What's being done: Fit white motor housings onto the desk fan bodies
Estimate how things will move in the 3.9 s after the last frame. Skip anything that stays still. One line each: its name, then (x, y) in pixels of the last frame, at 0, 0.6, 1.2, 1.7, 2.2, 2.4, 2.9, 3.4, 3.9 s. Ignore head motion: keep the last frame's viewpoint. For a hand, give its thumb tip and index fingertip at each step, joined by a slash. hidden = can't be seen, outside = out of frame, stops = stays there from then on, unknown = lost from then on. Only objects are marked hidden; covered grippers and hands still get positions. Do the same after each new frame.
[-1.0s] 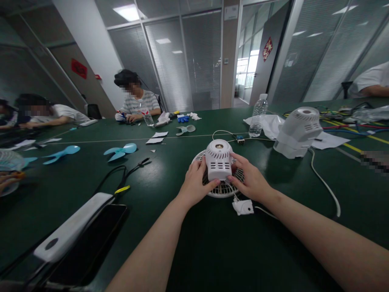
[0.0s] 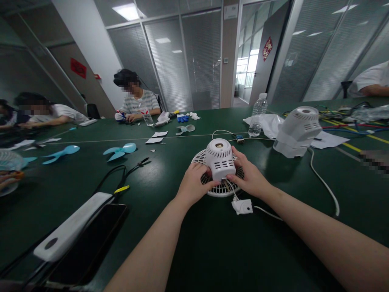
left hand: (218, 181)/(210, 177) (217, 181)/(210, 178) (217, 180)/(212, 178) (215, 180)/(214, 179) (216, 180)/(210, 179) (213, 176)/(208, 178) (209, 173)/(199, 156) (210, 173)/(203, 162) (210, 172)/(201, 165)
right hand: (227, 176)/(232, 146) (227, 176)/(233, 146) (228, 175)/(232, 146) (225, 181)/(233, 144) (223, 185)/(231, 145) (222, 183)/(231, 145) (223, 183)/(231, 145) (224, 182)/(230, 146) (225, 179)/(229, 159)

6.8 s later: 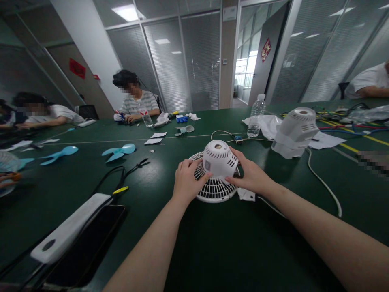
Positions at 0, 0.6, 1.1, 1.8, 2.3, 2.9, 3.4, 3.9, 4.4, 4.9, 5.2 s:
right hand: (227, 178)/(229, 146) (225, 180)/(229, 147) (225, 181)/(229, 147) (226, 180)/(228, 147) (225, 181)/(228, 145) (225, 181)/(228, 146) (225, 182)/(228, 148) (231, 176)/(228, 148) (233, 171)/(229, 146) (230, 177)/(229, 148) (230, 176)/(228, 148)

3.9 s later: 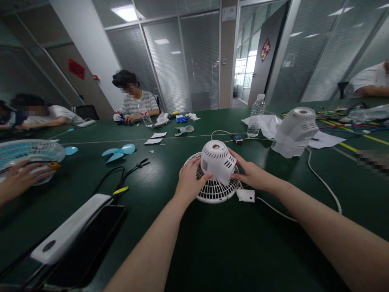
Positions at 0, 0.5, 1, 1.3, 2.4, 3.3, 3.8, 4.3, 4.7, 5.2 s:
right hand: (231, 176)/(228, 147) (233, 171)/(229, 146) (230, 177)/(229, 148) (230, 176)/(228, 147) (229, 180)/(228, 149) (228, 180)/(228, 151) (227, 181)/(228, 150) stops

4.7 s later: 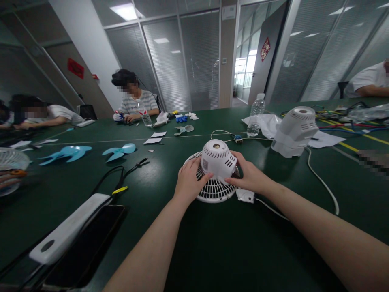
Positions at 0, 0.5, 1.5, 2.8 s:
white desk fan body with round grille and cord: (210, 180) (211, 180) (211, 178) (354, 202)
white vented motor housing: (218, 159) (218, 159) (218, 159) outside
left hand: (210, 172)/(203, 157) (209, 172)/(203, 158) (186, 159)/(187, 157) (195, 174)/(196, 170)
right hand: (226, 180)/(227, 150) (224, 181)/(226, 151) (224, 180)/(226, 150) outside

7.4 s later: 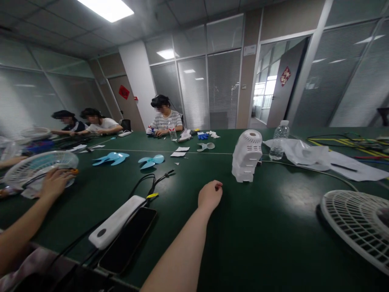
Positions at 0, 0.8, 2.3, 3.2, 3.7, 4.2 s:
white vented motor housing: (250, 144) (250, 144) (250, 145) (250, 145) (257, 134) (244, 151)

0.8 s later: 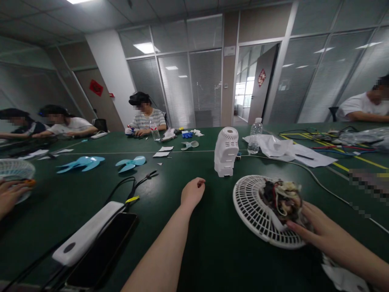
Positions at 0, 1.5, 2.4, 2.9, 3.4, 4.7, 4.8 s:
white vented motor housing: (228, 141) (228, 141) (228, 141) (233, 130) (222, 147) (221, 182) (222, 182)
left hand: (204, 183)/(206, 182) (203, 181)/(204, 175) (204, 180)/(205, 176) (204, 181)/(205, 176) (204, 180)/(205, 176) (202, 173)/(208, 168) (202, 174)/(207, 166)

